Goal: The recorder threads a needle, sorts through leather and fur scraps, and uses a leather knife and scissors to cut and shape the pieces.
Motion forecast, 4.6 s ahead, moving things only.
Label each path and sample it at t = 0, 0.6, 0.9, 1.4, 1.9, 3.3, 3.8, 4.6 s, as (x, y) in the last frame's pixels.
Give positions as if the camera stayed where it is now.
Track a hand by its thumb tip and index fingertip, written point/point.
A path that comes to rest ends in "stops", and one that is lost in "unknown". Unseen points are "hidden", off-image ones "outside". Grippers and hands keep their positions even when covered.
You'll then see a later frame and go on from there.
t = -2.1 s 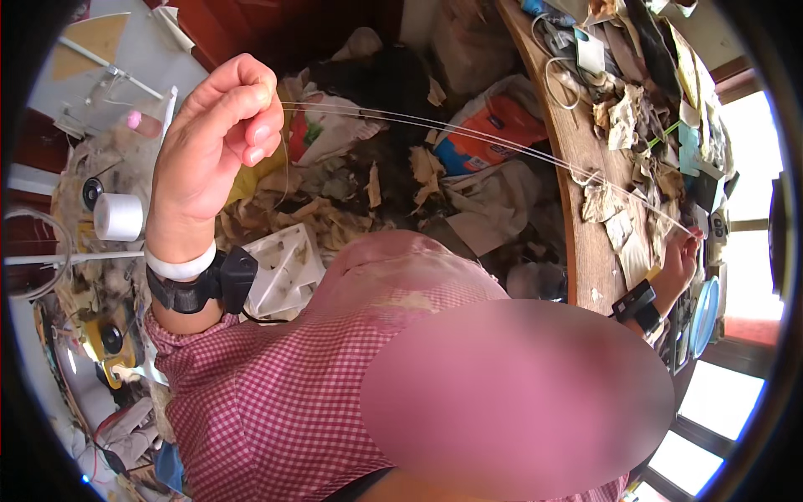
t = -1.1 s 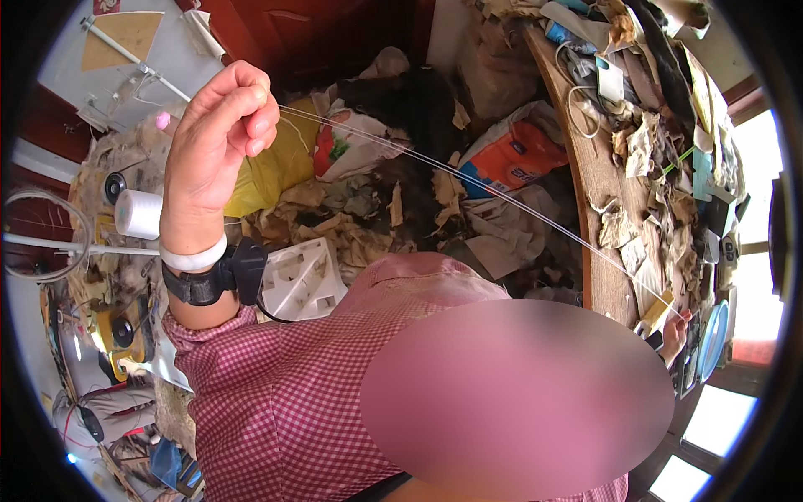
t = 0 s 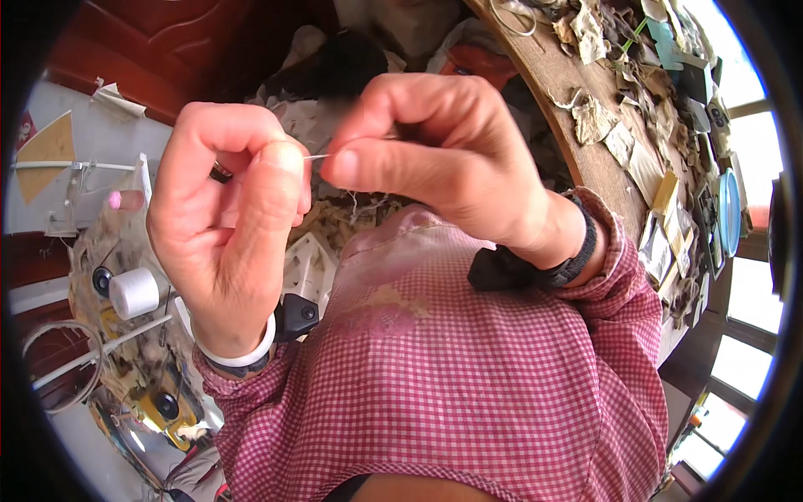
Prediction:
white sewing thread: (319, 157) (370, 171) (356, 182) (348, 164) (369, 155) (376, 170) (371, 177) (361, 158)
metal sewing needle: hidden (467, 115) (459, 120) (464, 104) (470, 88) (452, 113) (447, 117) hidden
left hand: (286, 151)/(286, 158) (330, 182)/(324, 172) (321, 184)/(315, 173) (315, 159)/(319, 152) (236, 169)/(237, 110) (355, 188)/(346, 166) (331, 175)/(331, 159) (336, 170)/(338, 147)
right hand: (338, 173)/(340, 175) (408, 142)/(414, 142) (391, 163)/(400, 168) (398, 182)/(347, 152) (419, 131)/(405, 140) (407, 160)/(398, 157) (406, 175)/(399, 167) (385, 157)/(377, 157)

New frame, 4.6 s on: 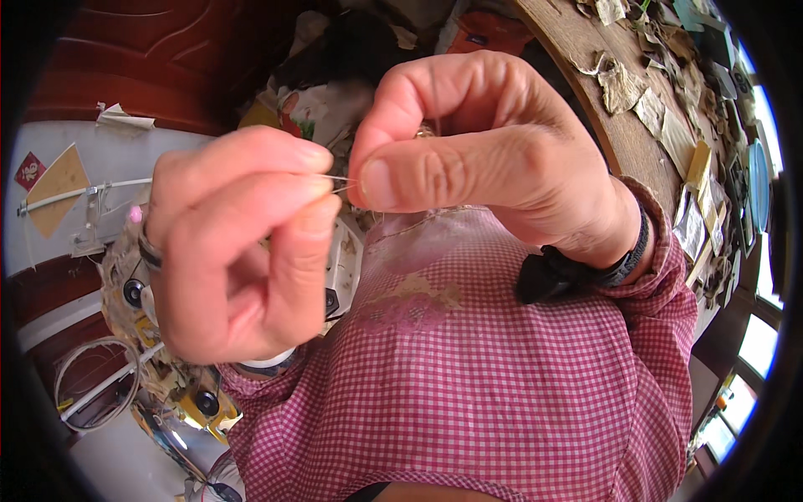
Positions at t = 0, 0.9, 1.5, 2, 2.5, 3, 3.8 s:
white sewing thread: (343, 184) (369, 176) (367, 147) (349, 193) (355, 194) (348, 203) (348, 232)
metal sewing needle: hidden hidden hidden (445, 103) (446, 113) (447, 124) (457, 217)
left hand: (316, 202)/(311, 179) (359, 178)/(330, 161) (283, 338)/(329, 305) outside (250, 327)/(316, 319) outside/(407, 498) (351, 275)/(332, 219)
right hand: (371, 181)/(364, 179) (382, 183)/(387, 174) (407, 127)/(421, 122) (393, 149)/(398, 142) (398, 194)/(419, 175) (388, 191)/(403, 172) (378, 239)/(368, 208)

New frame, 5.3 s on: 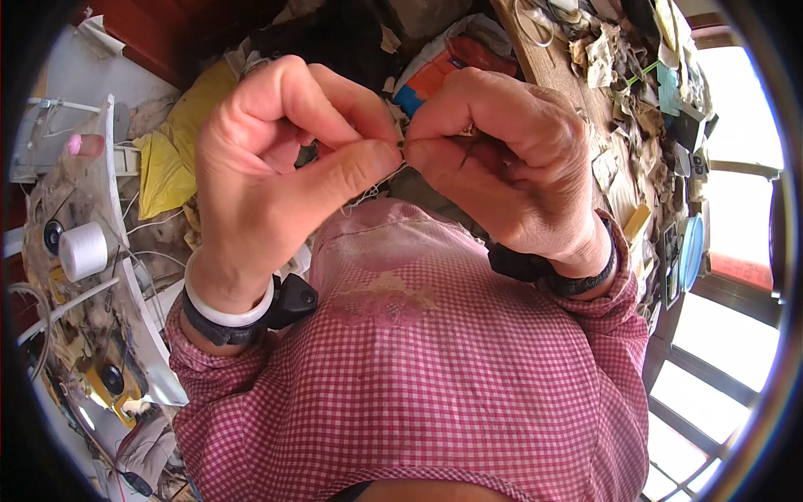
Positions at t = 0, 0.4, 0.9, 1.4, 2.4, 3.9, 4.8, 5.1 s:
white sewing thread: (383, 182) (376, 168) (393, 128) (402, 148) (399, 107) (561, 178) (520, 266) (598, 232)
left hand: (395, 169)/(336, 153) (326, 156)/(288, 117) (355, 163)/(344, 164) (402, 122)/(408, 114) (373, 113)/(328, 91) outside (582, 52)/(589, 51) (588, 120)/(607, 143)
right hand: (430, 143)/(431, 148) (458, 144)/(454, 149) (445, 106)/(443, 110) (433, 145)/(441, 138) (443, 112)/(451, 112) (664, 338)/(665, 330) (626, 402)/(628, 397) (616, 232)/(610, 233)

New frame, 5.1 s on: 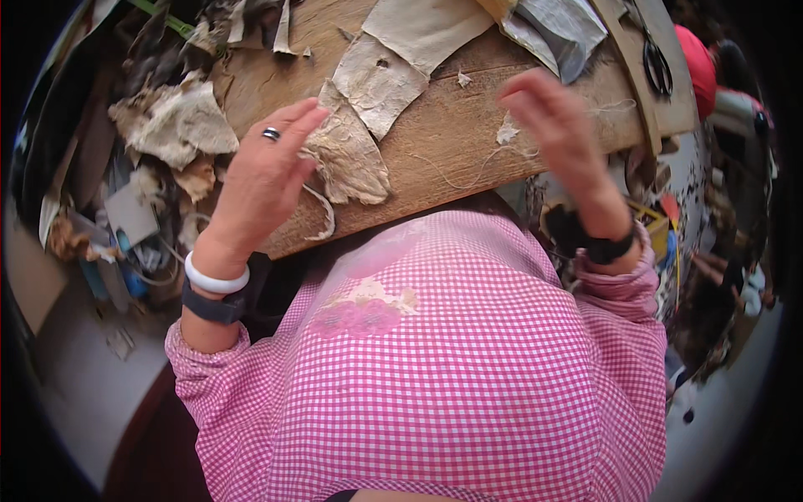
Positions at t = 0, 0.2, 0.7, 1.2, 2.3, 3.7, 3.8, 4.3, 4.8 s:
white sewing thread: (502, 153) (529, 132) (517, 137) (505, 142) (519, 133) stops
ragged beige fur hide scrap: (348, 153) (348, 153) (350, 158) (347, 152) (372, 140) (362, 141) (362, 140) (363, 145) (374, 148)
left hand: (297, 161)/(322, 113) (314, 172)/(342, 127) (346, 112)/(375, 91) (338, 123)/(364, 98) (370, 109)/(382, 96) (350, 93)/(358, 81) (351, 92)/(362, 79) (370, 118)/(379, 104) (369, 114)/(379, 108)
right hand: (507, 101)/(503, 96) (386, 163)/(403, 154) (380, 164)/(393, 161) (358, 146)/(390, 116) (402, 130)/(422, 126) (380, 117)/(396, 118) (380, 117)/(396, 120) (380, 118)/(395, 119) (414, 100)/(410, 95)

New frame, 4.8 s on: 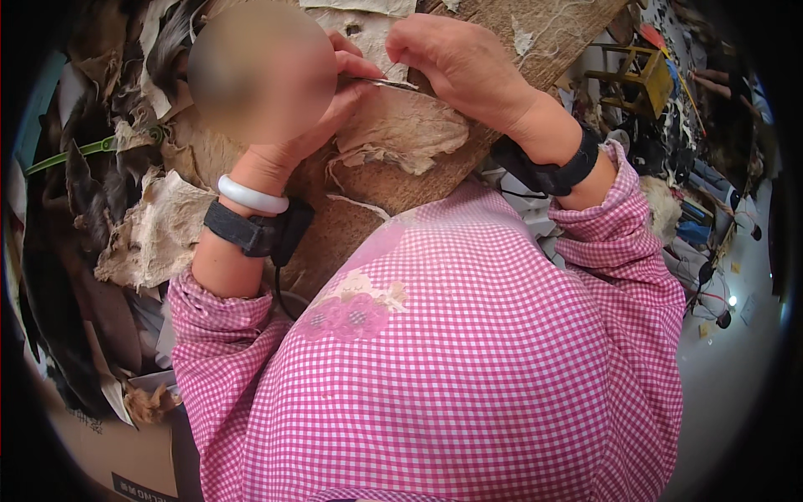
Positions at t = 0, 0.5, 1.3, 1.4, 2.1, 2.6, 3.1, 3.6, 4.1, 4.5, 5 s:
white sewing thread: (546, 35) (546, 38) (542, 34) (540, 32) (545, 31) (542, 32) (542, 16) (593, 52) (490, 59) (528, 45) (539, 45)
metal sewing needle: (409, 65) (401, 67) (388, 70) (386, 70) (379, 73) hidden hidden hidden hidden (408, 62) (406, 65)
ragged beige fur hide scrap: (399, 127) (399, 127) (388, 127) (387, 128) (386, 127) (377, 123) (430, 145) (419, 133) (405, 119) stops
left hand: (365, 93)/(373, 81) (368, 91)/(376, 81) (369, 93)/(376, 84) (369, 93)/(376, 84) (368, 88)/(374, 83) (368, 79)/(369, 69) (363, 71)/(368, 59) (366, 83)/(375, 78) stops
right hand: (409, 53)/(400, 50) (413, 46)/(404, 47) (397, 91)/(400, 53) (398, 89)/(399, 54) (395, 85)/(392, 60) (392, 85)/(363, 62) (362, 45)/(347, 39) unknown

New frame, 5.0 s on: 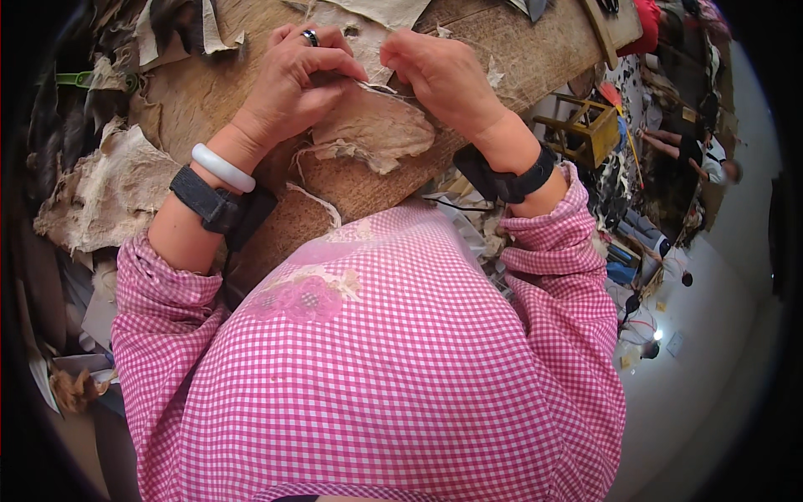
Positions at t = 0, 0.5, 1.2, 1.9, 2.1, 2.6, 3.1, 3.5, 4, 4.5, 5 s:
white sewing thread: (512, 85) (508, 90) (503, 90) (507, 89) (510, 92) (505, 89) (528, 62) (560, 93) (514, 80) stops
metal sewing needle: (389, 77) (372, 77) (358, 93) hidden hidden hidden hidden hidden (392, 72) (376, 86) (388, 85)
ragged beige fur hide scrap: (375, 128) (361, 130) (359, 127) (361, 131) (367, 131) (369, 124) (377, 122) stops
beige hide piece with a hole: (363, 45) (359, 42) (356, 35) (354, 30) (355, 29) (357, 31) (370, 40) stops
right hand: (392, 61)/(391, 58) (375, 98)/(387, 64) (373, 92)/(374, 61) (366, 100)/(355, 91) (363, 105)/(350, 97) (365, 92)/(361, 85) unknown

